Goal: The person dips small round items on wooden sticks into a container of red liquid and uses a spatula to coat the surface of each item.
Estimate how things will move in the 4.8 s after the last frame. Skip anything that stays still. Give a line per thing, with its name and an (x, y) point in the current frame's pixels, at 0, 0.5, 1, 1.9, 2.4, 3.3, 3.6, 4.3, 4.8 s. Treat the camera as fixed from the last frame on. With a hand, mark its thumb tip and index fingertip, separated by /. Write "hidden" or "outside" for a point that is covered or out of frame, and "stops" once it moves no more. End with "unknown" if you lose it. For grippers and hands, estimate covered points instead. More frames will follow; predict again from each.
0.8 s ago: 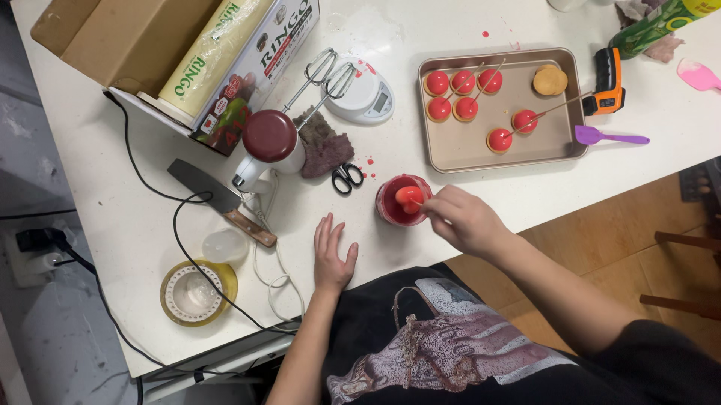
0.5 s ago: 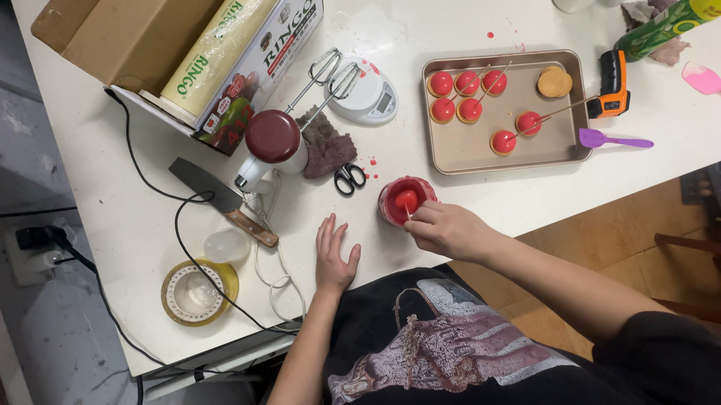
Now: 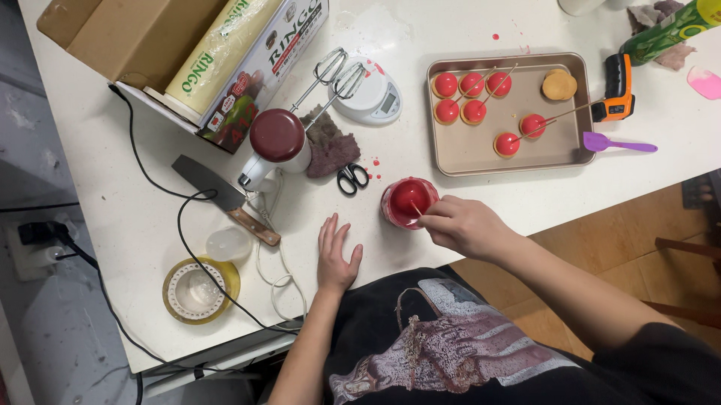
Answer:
red-coated heart-shaped treat on a wooden stick: (410, 199) (422, 193) (424, 201) (424, 198) (425, 197) (432, 195) (427, 197) (434, 204) (424, 205)
right hand: (432, 233)/(423, 223) (461, 243)/(451, 237) (467, 261)/(457, 251) (475, 242)/(462, 237) (488, 208)/(478, 209) (530, 167)/(515, 171) (518, 174)/(503, 176) (466, 175)/(461, 176) (453, 157)/(446, 165)

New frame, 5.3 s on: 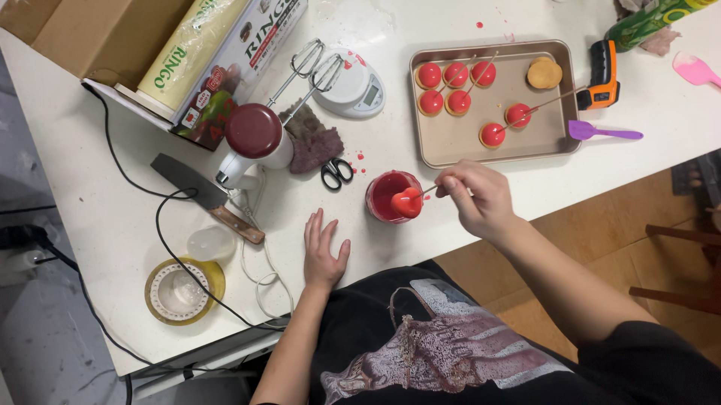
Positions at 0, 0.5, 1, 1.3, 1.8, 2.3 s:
red-coated heart-shaped treat on a wooden stick: (407, 202) (410, 207) (414, 213) (425, 219) (412, 204) (409, 208)
right hand: (447, 176)/(443, 183) (435, 197)/(433, 198) (433, 212)/(432, 208) (444, 224)/(441, 217) (446, 203)/(444, 202) (431, 218)/(431, 213)

